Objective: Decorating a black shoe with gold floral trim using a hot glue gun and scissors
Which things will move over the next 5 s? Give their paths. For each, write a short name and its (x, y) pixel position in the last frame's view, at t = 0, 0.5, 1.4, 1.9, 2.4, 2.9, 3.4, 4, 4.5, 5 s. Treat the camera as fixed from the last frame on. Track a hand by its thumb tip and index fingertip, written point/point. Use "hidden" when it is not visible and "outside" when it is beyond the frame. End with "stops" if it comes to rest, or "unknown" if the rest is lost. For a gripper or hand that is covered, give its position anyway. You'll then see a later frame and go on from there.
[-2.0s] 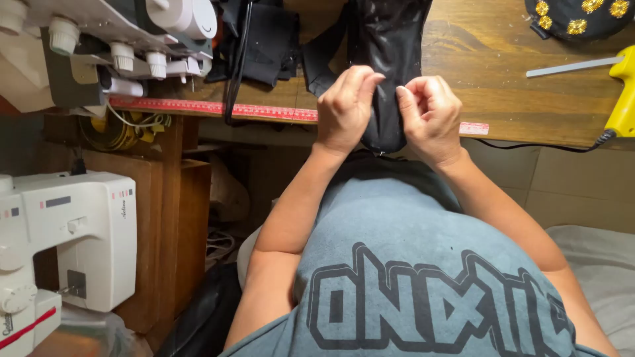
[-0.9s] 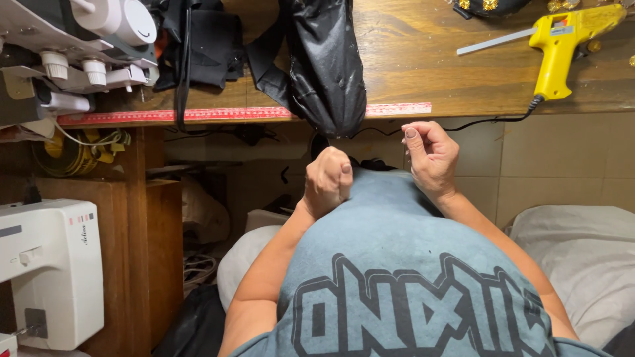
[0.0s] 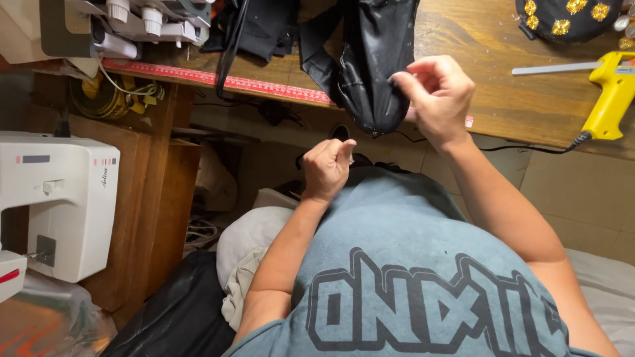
black satin-covered shoe: (377, 55) (386, 26) (390, 2) (385, 28) (389, 24) (379, 15) (378, 11) (378, 30) (379, 36) (381, 28)
small gold flower ornament: outside outside outside outside outside outside outside outside (619, 110) (556, 107)
left hand: (351, 145)/(340, 163) (385, 64)/(362, 70) (396, 113)/(397, 70) (346, 90)/(343, 100) (394, 35)/outside outside outside (406, 10)/outside (408, 12)/outside outside
right hand: (397, 74)/(409, 71) (392, 75)/(400, 73) (434, 99)/(438, 97) (539, 118)/(543, 125) (392, 90)/(395, 80) (368, 64)/(388, 70) (373, 65)/(389, 62) (602, 133)/(600, 138) outside (563, 107)/(572, 103)

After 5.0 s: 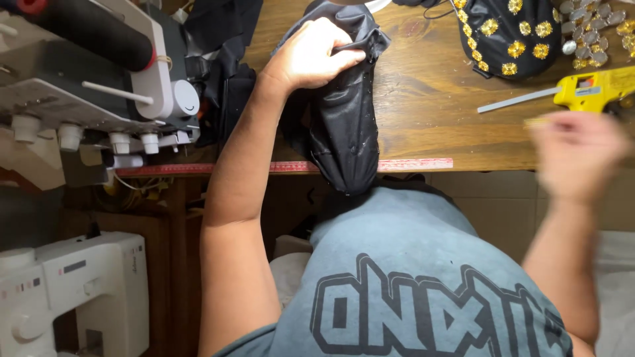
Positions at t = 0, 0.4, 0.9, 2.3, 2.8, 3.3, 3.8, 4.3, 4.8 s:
yellow hot glue gun: (593, 92) (593, 92) (596, 105) (569, 112) stops
gold floral trim strip: (598, 30) (598, 30) (598, 30) outside outside outside outside outside outside
small gold flower ornament: (533, 123) (454, 133) stops
left hand: (361, 53)/(327, 59) (379, 63)/(362, 90) (464, 182)/(453, 183) (584, 105)/(578, 98) outside outside outside outside outside
right hand: (540, 121)/(547, 117) (525, 131)/(538, 128) (576, 135)/(630, 124) outside unknown

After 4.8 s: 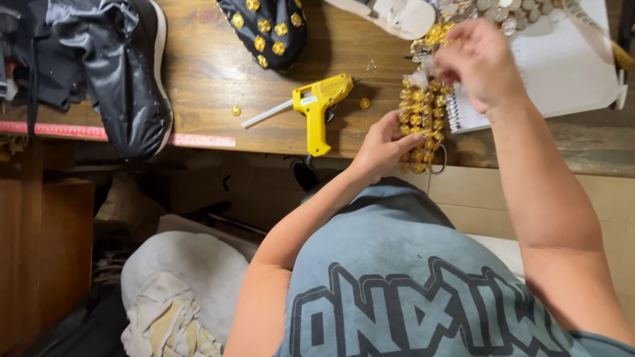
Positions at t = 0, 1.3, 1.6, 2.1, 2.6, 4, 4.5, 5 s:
black satin-covered shoe: (121, 69) (121, 69) (122, 82) (137, 93) (157, 89) (173, 98) (167, 99) (167, 99)
yellow hot glue gun: (317, 101) (317, 101) (317, 101) (317, 101) (319, 116) (194, 158) (276, 173) (315, 151)
gold floral trim strip: (425, 104) (354, 154) stops
small gold flower ornament: (236, 110) (236, 110) (236, 110) (236, 110) (236, 110) (236, 110) (236, 110) (197, 123)
left hand: (421, 135)/(417, 112) (181, 158)/(179, 162) (138, 160)/(95, 143) (144, 159)/(109, 135) (147, 112)/(110, 107) (144, 117)/(120, 108) (197, 172)/(203, 159) (218, 153)/(225, 148)
right hand: (440, 55)/(447, 38) (211, 123)/(204, 117) (215, 122)/(199, 111) (264, 132)/(269, 122) (308, 145)/(319, 122) (179, 175)/(187, 183) (247, 182)/(265, 160) (288, 165)/(304, 149)

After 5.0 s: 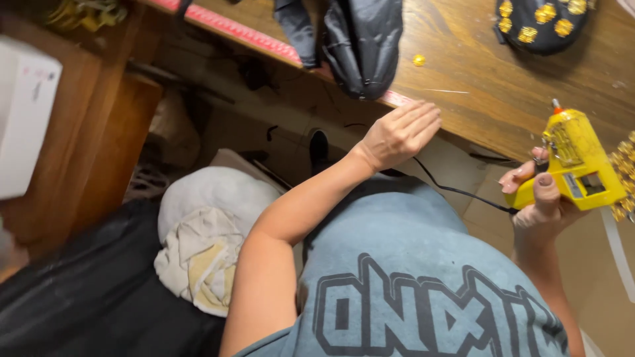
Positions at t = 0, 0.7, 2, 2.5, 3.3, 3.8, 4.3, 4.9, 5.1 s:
black satin-covered shoe: (363, 42) (363, 42) (370, 34) (363, 29) (363, 35) (366, 33) (363, 30) (378, 18) (378, 18)
yellow hot glue gun: (577, 167) (561, 159) (547, 161) (533, 163) (515, 162) (492, 156) (503, 154) (452, 103) (439, 96)
small gold flower ornament: (423, 83) (372, 86) (371, 80) (369, 79) (370, 82) (374, 81) (371, 75) stops
left hand: (431, 124)/(440, 122) (364, 89)/(370, 84) (375, 79)/(344, 59) (368, 77)/(320, 53) (367, 84)/(322, 57) (371, 83)/(323, 55) (378, 102)/(369, 103) (377, 109)/(361, 106) (387, 140)/(393, 142)
right hand: (541, 172)/(558, 159) (527, 171)/(538, 157) (517, 171)/(528, 158) (507, 173)/(509, 153) (493, 174)/(492, 158) (470, 172)/(467, 151) (483, 165)/(480, 146) (440, 117)/(432, 120) (428, 111)/(422, 115)

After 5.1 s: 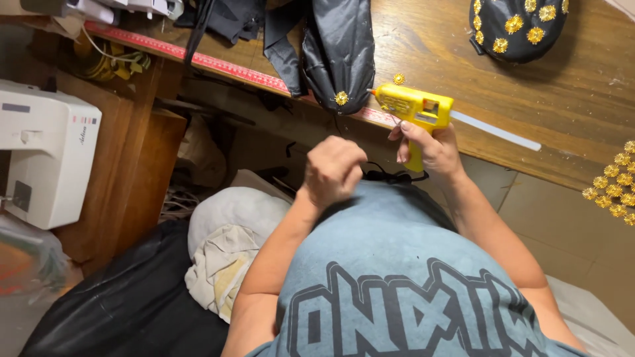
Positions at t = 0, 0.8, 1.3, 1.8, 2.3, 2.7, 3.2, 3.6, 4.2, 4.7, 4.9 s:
yellow hot glue gun: (417, 109) (414, 101) (413, 103) (444, 94) (441, 98) (434, 105) (436, 108) (438, 108) (443, 107) stops
small gold flower ornament: (399, 78) (399, 78) (399, 78) (385, 100) (368, 126) (359, 101) (364, 95) (368, 92) (361, 93) (356, 93) (353, 94)
left hand: (360, 156)/(367, 158) (380, 137)/(386, 125) (405, 133)/(409, 131) (407, 131)/(400, 102) (364, 133)/(371, 129) (359, 107)/(361, 104) (367, 83)/(370, 83) (363, 83)/(363, 93) (373, 125)/(369, 93) (369, 109)/(326, 53) (361, 88)/(313, 53)
right hand: (402, 125)/(398, 129) (400, 116)/(399, 126) (397, 121)/(398, 140) (434, 114)/(423, 111) (430, 118)/(418, 117) (422, 124)/(411, 123) (426, 127)/(410, 129) (428, 127)/(411, 129) (432, 126)/(412, 127) (438, 122)/(417, 123) (437, 123)/(416, 124)

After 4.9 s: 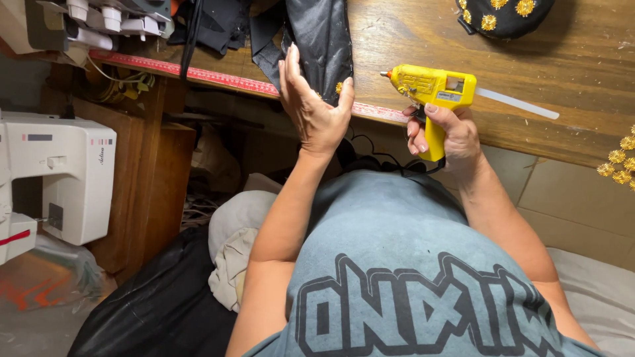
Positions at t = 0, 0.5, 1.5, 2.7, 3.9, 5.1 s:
black satin-covered shoe: (319, 48) (319, 47) (320, 49) (302, 39) (308, 17) (308, 18)
yellow hot glue gun: (437, 89) (437, 89) (430, 74) (411, 66) stops
small gold flower ornament: (318, 97) (318, 97) (318, 97) hidden (301, 86) (300, 88)
left hand: (347, 82)/(293, 53) (341, 87)/(298, 57) (340, 107)/(339, 104) (324, 138)/(310, 90) (321, 108)/(313, 89) (319, 107)/(312, 95)
right hand: (427, 109)/(407, 112) (428, 110)/(408, 112) (424, 115)/(452, 67) (320, 85)/(330, 93) (330, 121)/(328, 108) (318, 102)/(318, 91)

